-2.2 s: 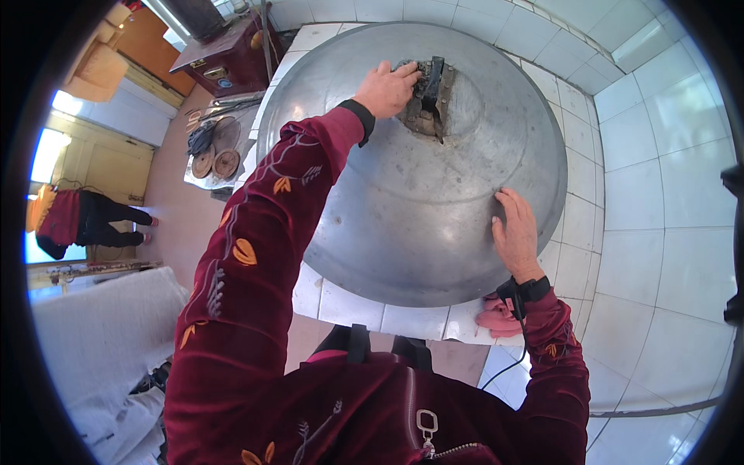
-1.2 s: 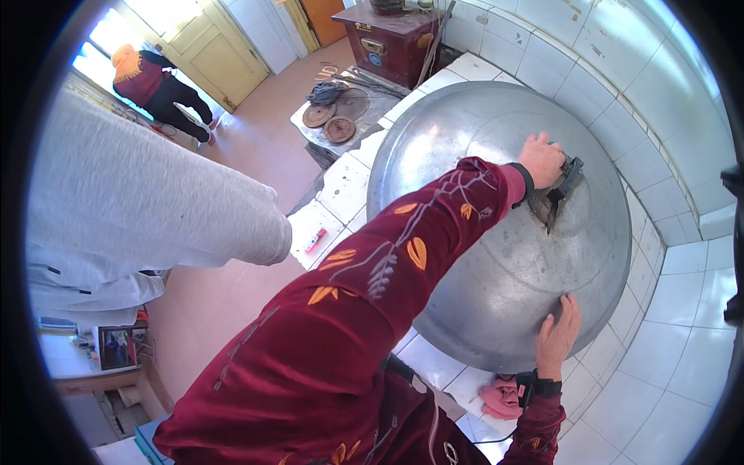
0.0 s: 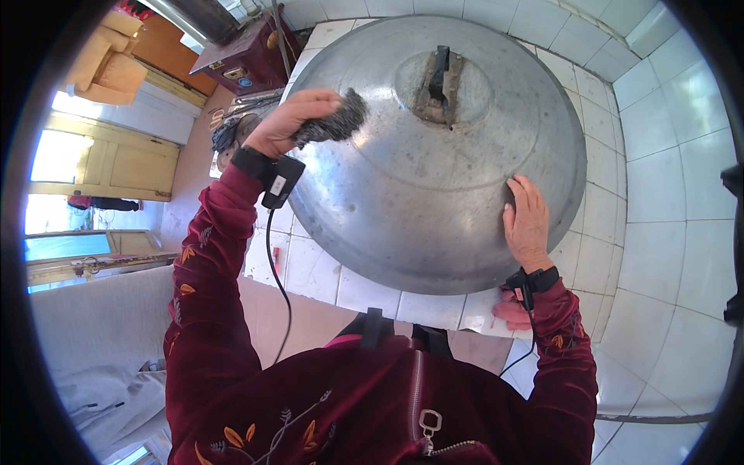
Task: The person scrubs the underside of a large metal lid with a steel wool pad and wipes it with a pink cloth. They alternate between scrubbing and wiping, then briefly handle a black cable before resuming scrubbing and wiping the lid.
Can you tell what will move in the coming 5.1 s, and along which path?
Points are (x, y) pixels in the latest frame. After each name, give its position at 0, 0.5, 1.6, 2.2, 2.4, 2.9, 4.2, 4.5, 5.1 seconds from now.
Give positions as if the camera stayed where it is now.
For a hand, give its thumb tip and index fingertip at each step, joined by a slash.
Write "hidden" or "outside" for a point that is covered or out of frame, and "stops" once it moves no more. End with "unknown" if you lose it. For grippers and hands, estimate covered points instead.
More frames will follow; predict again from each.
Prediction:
steel wool pad: (335, 120) (369, 70) (415, 89) (418, 67) (425, 52) (408, 88) (414, 74) (414, 68) (414, 87)
left hand: (331, 105)/(341, 107) (369, 66)/(365, 62) (411, 88)/(409, 88) (414, 66)/(410, 66) (417, 54)/(416, 55) (411, 88)/(409, 85) (409, 81)/(406, 81) (407, 78)/(405, 76) (409, 86)/(404, 86)

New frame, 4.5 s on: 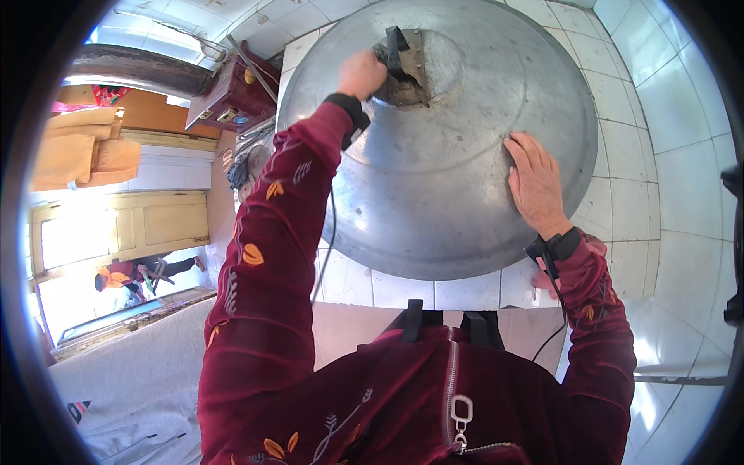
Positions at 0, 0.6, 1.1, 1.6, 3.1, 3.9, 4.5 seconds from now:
steel wool pad: (380, 58) (386, 76) (382, 58) (343, 83) (473, 60) (443, 31) (449, 42)
left hand: (376, 70)/(375, 69) (380, 77)/(376, 79) (380, 71)/(377, 72) (342, 73)/(342, 74) (381, 201)/(381, 195) (382, 206)/(382, 200) (381, 208)/(382, 201)
right hand: (516, 170)/(510, 141) (515, 171)/(509, 142) (515, 173)/(510, 143) (515, 170)/(509, 141) (473, 73)/(473, 53) (451, 45)/(441, 39) (448, 47)/(447, 42)

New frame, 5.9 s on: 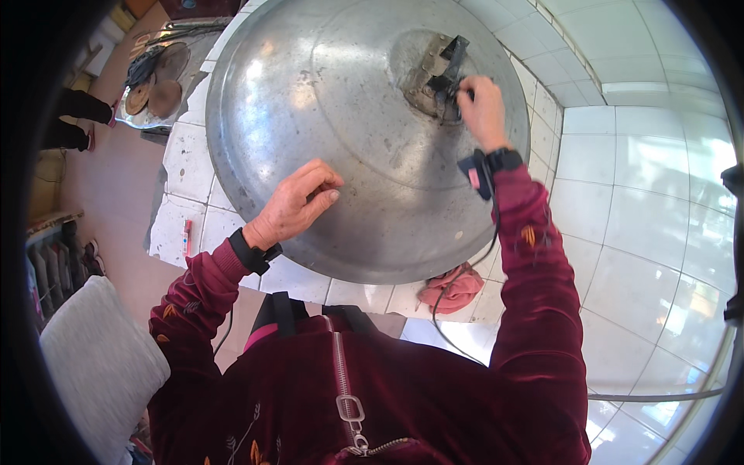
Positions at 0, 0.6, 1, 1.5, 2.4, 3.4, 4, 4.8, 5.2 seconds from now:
steel wool pad: (456, 98) (464, 92) (468, 84) (466, 68) (460, 70) (462, 72) (473, 77) hidden hidden
left hand: (333, 194)/(336, 184) (332, 198)/(336, 187) (332, 198)/(336, 188) (345, 190)/(350, 181) (344, 190)/(349, 175) unknown
right hand: (460, 91)/(464, 86) (463, 87)/(463, 80) (464, 84)/(465, 77) (465, 67)/(467, 62) (463, 74)/(466, 66) (463, 77)/(467, 69) (471, 78)/(472, 62) (222, 381)/(215, 378) (176, 353)/(171, 348)

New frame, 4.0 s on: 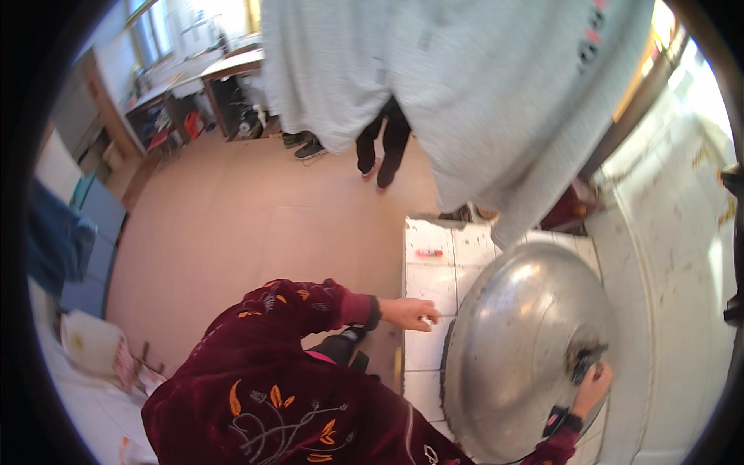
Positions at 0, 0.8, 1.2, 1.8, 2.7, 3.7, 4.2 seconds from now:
black cable with clip: hidden (284, 176) (284, 176) (284, 176) (241, 152) (261, 145) (255, 160)
left hand: (426, 330)/(433, 324) (221, 237)/(231, 239) (229, 229)/(238, 234) (261, 197)/(266, 201) (274, 201)/(277, 206) (256, 147)/(265, 144) (228, 127)/(238, 122)
right hand: (592, 369)/(600, 362) (305, 278)/(303, 270) (310, 232)/(311, 226) (306, 170)/(309, 178) (254, 154)/(242, 177) (304, 215)/(318, 197) (275, 221)/(276, 218)

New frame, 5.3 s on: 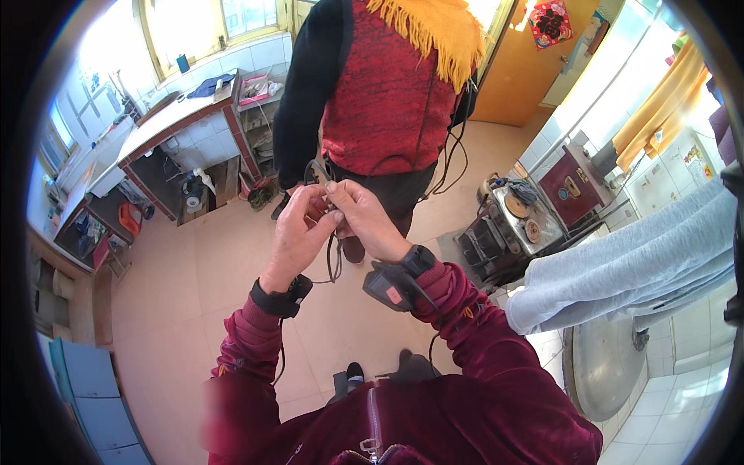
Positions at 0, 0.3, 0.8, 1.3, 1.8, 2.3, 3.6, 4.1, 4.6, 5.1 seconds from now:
black cable with clip: (325, 198) (351, 173) (377, 139) (385, 126) (393, 106) (381, 89) (394, 119) (381, 138) (368, 151) (371, 104)
left hand: (335, 214)/(328, 195) (360, 170)/(356, 159) (400, 142)/(390, 138) (402, 124)/(401, 122) (417, 105)/(414, 102) (405, 89)/(399, 86) (425, 132)/(411, 121) (451, 215)/(446, 194) (404, 159)/(393, 148) (403, 104)/(389, 100)
right hand: (332, 183)/(330, 201) (373, 154)/(362, 167) (408, 135)/(395, 131) (439, 121)/(426, 117) (449, 110)/(436, 106) (419, 95)/(417, 86) (428, 116)/(414, 115) (420, 128)/(410, 129) (409, 146)/(397, 146) (430, 101)/(427, 93)

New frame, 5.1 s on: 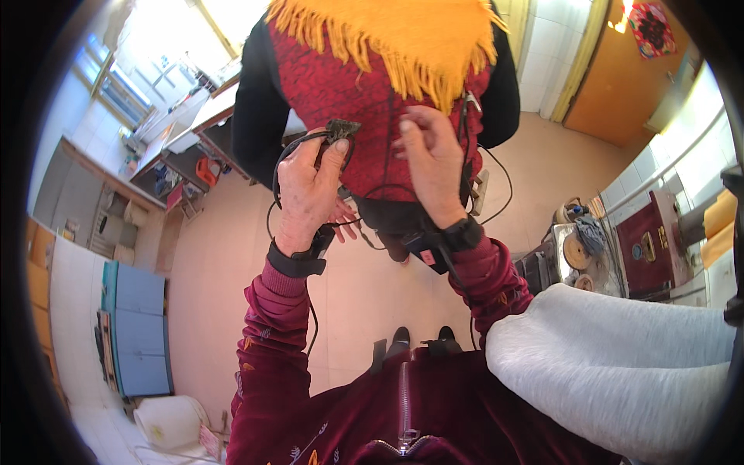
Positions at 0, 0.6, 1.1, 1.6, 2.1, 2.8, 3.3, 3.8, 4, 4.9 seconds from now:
black cable with clip: (337, 131) (327, 107) (341, 113) (366, 114) (390, 112) (365, 125) (377, 119) (384, 114) stops
left hand: (342, 143)/(337, 135) (332, 119)/(323, 126) (344, 123)/(331, 129) (370, 126)/(357, 130) (392, 123)/(376, 127) (368, 134)/(352, 145) (380, 129)/(361, 142) (384, 125)/(363, 135) stops
right hand: (404, 127)/(405, 115) (358, 126)/(355, 112) (372, 116)/(379, 98) (422, 114)/(434, 97) (415, 120)/(419, 113) (415, 77)/(425, 67) (410, 118)/(434, 95) (410, 116)/(419, 105) (415, 107)/(419, 99) (401, 113)/(398, 108)

